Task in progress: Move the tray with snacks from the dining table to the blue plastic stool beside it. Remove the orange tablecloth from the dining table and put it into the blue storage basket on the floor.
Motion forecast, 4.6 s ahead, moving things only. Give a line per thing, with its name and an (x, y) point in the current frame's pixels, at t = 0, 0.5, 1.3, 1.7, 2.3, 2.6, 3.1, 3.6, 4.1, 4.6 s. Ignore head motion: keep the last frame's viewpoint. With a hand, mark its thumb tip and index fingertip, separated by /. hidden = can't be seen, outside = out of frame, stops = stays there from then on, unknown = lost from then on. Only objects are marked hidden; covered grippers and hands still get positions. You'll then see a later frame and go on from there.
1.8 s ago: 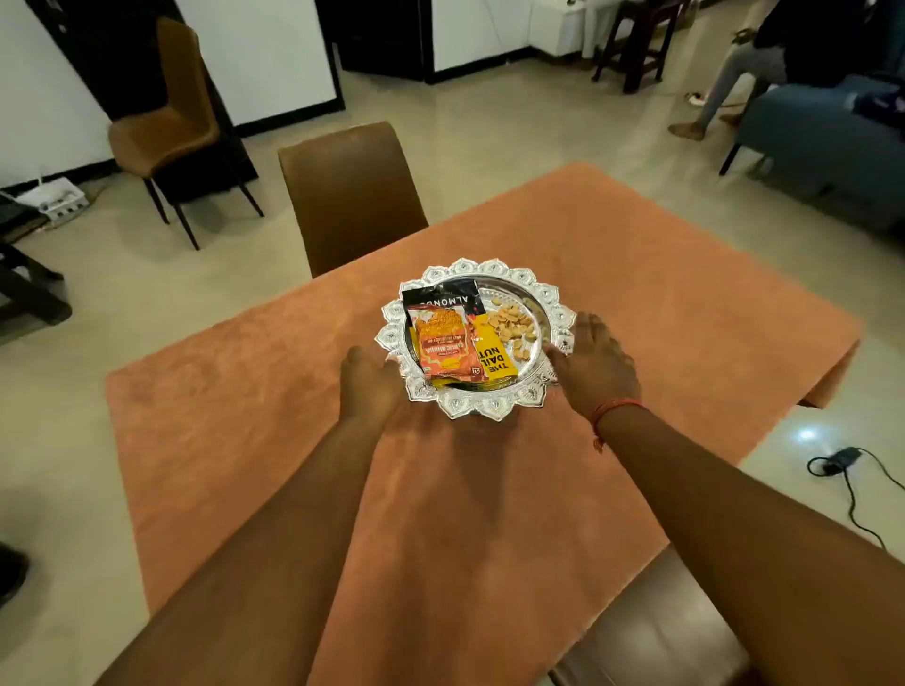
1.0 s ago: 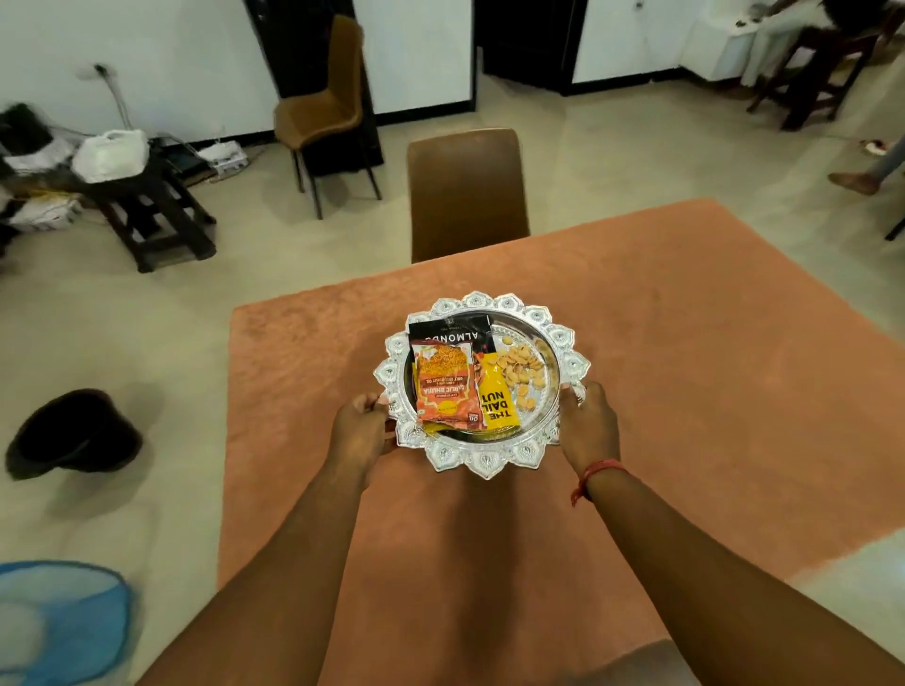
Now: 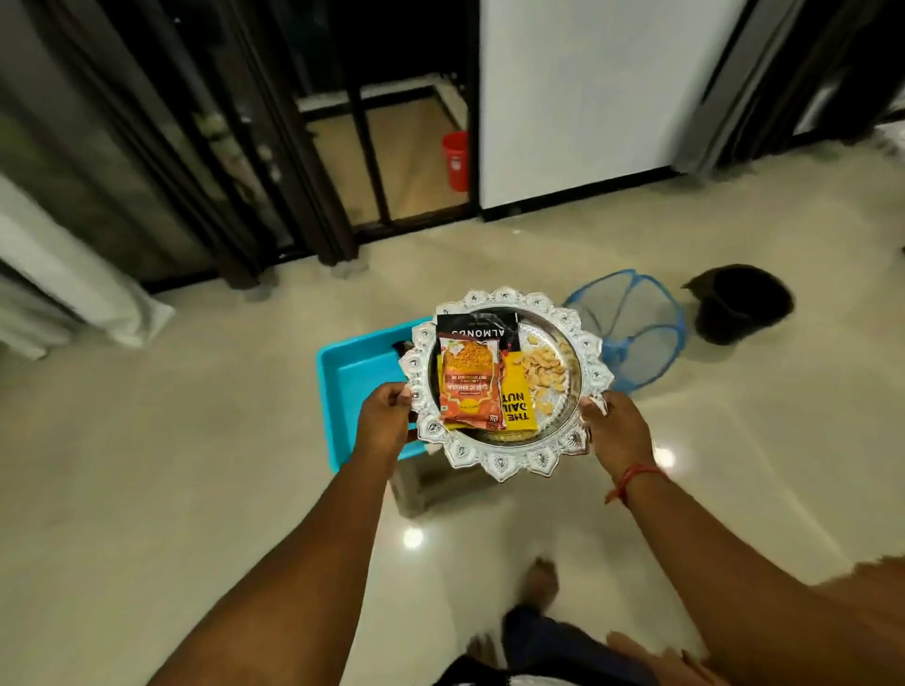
silver tray with snack packets: (506, 382) (375, 368) (355, 374) (354, 378) (360, 391) (360, 391) (360, 391) hidden hidden hidden
orange tablecloth: (855, 608) (855, 608) (855, 608) (855, 608) (855, 608) (855, 608) (855, 608) (855, 608) (855, 608) outside
left hand: (408, 392)/(417, 395) (299, 412)/(307, 412) (292, 410)/(295, 405) (297, 415)/(297, 411) (381, 337)/(360, 306) (452, 289)/(437, 248) (599, 337)/(619, 282) outside outside outside
right hand: (583, 400)/(587, 402) (441, 365)/(445, 365) (406, 382)/(410, 380) (406, 386)/(411, 383) (414, 337)/(430, 309) (482, 290)/(509, 257) (650, 366)/(714, 350) outside outside outside

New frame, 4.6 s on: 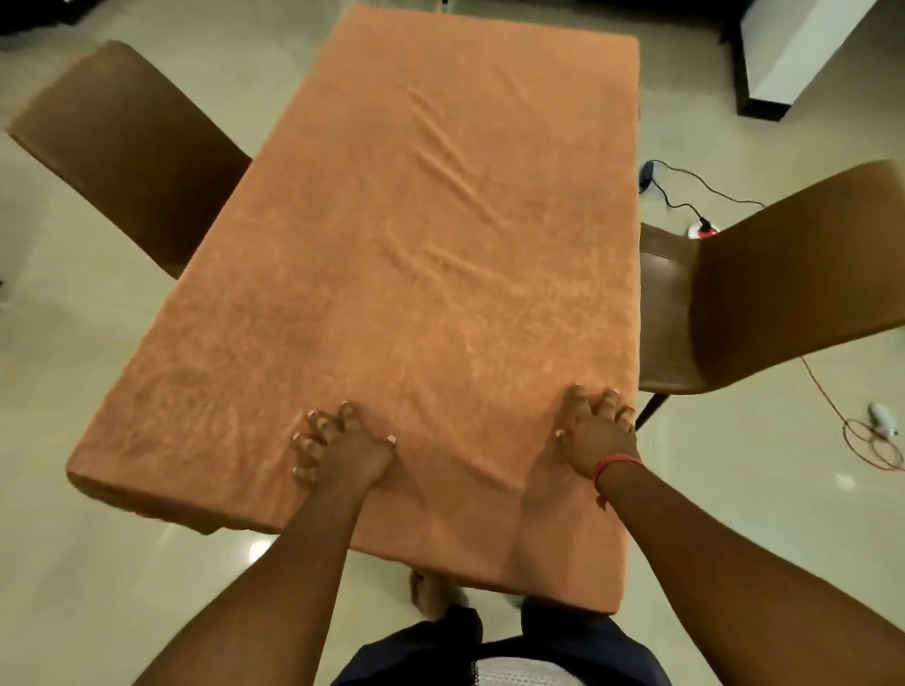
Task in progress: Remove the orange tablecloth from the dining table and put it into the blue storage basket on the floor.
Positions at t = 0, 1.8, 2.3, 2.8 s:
orange tablecloth: (438, 255) (535, 241) (488, 261) (480, 308)
left hand: (393, 434)/(344, 403) (593, 194)/(607, 186) (587, 185)/(493, 138) (425, 293)/(416, 294)
right hand: (564, 428)/(580, 385) (597, 327)/(643, 191) (541, 249)/(532, 261) (423, 331)/(437, 264)

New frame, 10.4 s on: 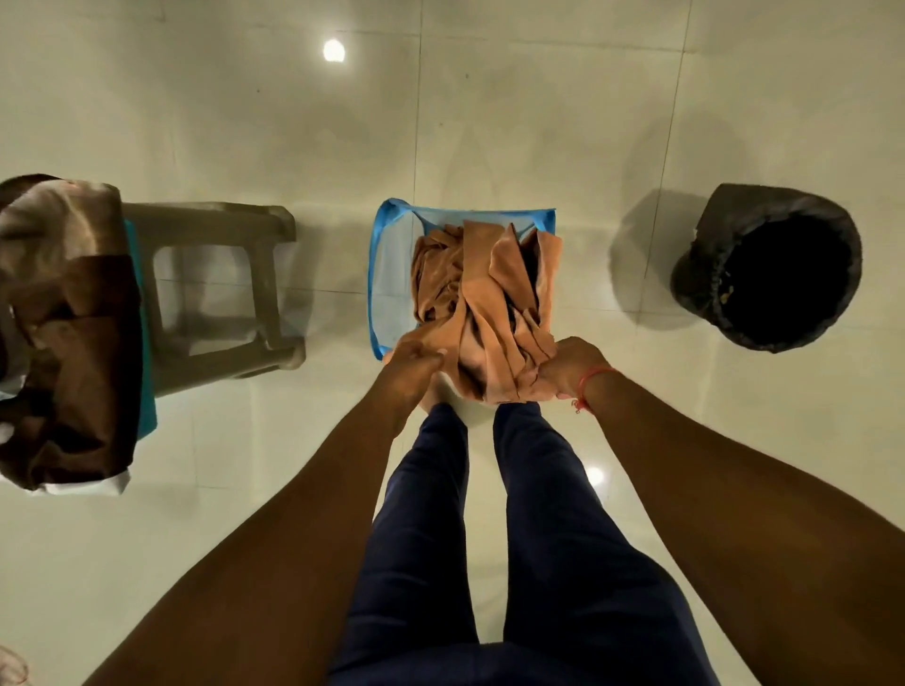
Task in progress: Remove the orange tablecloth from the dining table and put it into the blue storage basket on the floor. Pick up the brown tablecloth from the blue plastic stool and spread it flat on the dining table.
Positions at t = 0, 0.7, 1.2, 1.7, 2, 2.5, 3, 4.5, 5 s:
orange tablecloth: (484, 308) (458, 281) (471, 279) (464, 265) (467, 300) (463, 354) (463, 354) hidden hidden
brown leaf-patterned tablecloth: (68, 332) (68, 332) (68, 332) (68, 332) (68, 332) (68, 332) (68, 332) outside outside
left hand: (445, 347)/(425, 338) (433, 341)/(432, 338) (422, 329)/(421, 315) (430, 341)/(420, 324) (255, 434)/(209, 400) outside (35, 585)/outside outside outside
right hand: (531, 369)/(544, 367) (487, 319)/(488, 308) (502, 329)/(521, 277) (457, 350)/(447, 334) (322, 396)/(327, 348) outside/(8, 517) (48, 456)/(102, 393) outside outside

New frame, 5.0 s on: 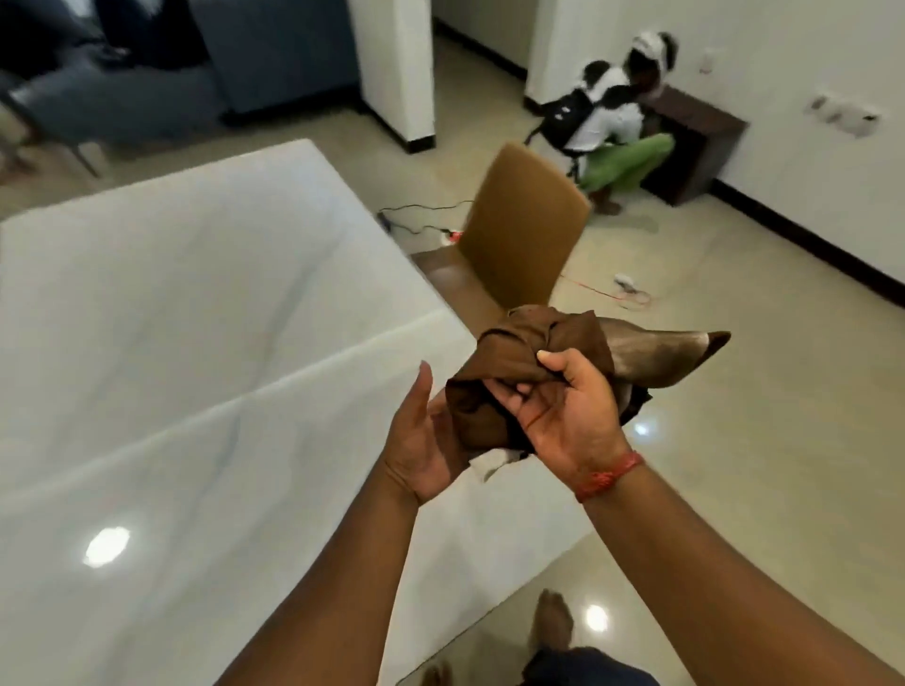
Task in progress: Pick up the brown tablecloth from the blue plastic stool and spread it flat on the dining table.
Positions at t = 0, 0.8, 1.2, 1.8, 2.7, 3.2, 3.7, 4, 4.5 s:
brown leaf-patterned tablecloth: (552, 368) (366, 427) (335, 457) (289, 407) (319, 453) (312, 433) (322, 390) (345, 444) (303, 433)
left hand: (442, 362)/(490, 375) (351, 472)/(345, 481) (339, 448)/(310, 418) (284, 399)/(225, 433) (206, 286)/(242, 288) (47, 254)/(98, 248) outside (249, 345)/(257, 337) outside
right hand: (535, 361)/(505, 342) (389, 423)/(381, 391) (311, 391)/(286, 398) (270, 298)/(243, 316) (159, 250)/(106, 183) (360, 316)/(321, 286) (428, 183)/(416, 153) (275, 332)/(251, 338) (428, 249)/(398, 238)

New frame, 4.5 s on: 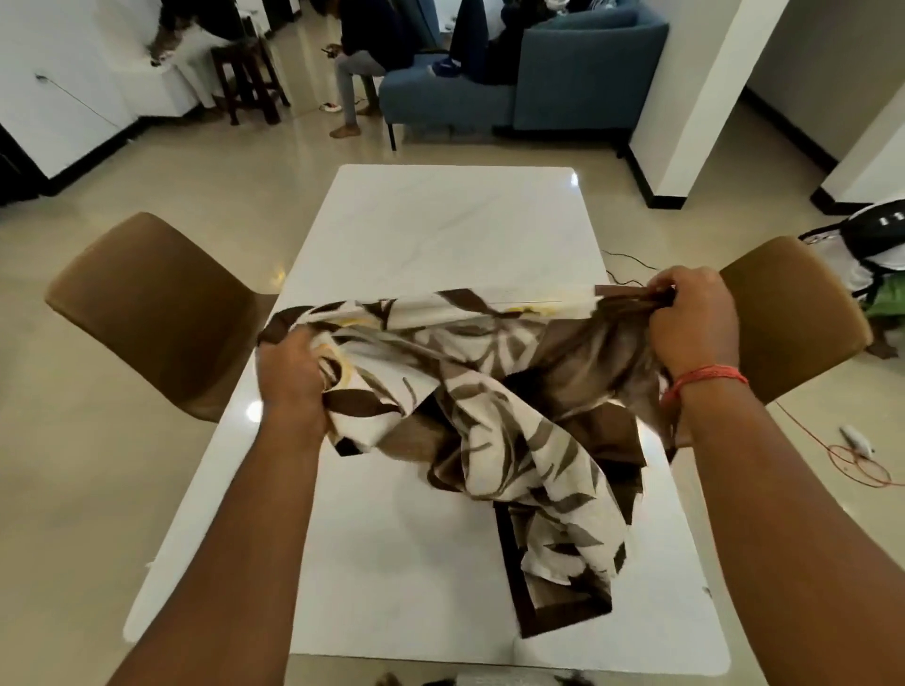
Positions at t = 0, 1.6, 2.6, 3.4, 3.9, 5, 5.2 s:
brown leaf-patterned tablecloth: (488, 410) (476, 319) (410, 328) (414, 400) (375, 413) (362, 404) (389, 405)
left hand: (322, 321)/(323, 316) (433, 222)/(434, 232) (252, 462)/(258, 488) (202, 631)/(207, 621) (118, 673)/(96, 674) (185, 569)/(187, 543) (258, 567)/(262, 530)
right hand: (674, 310)/(647, 289) (488, 209)/(484, 204) (594, 521)/(586, 503) (455, 640)/(446, 583) (347, 618)/(352, 564) (395, 599)/(389, 599) (436, 582)/(440, 579)

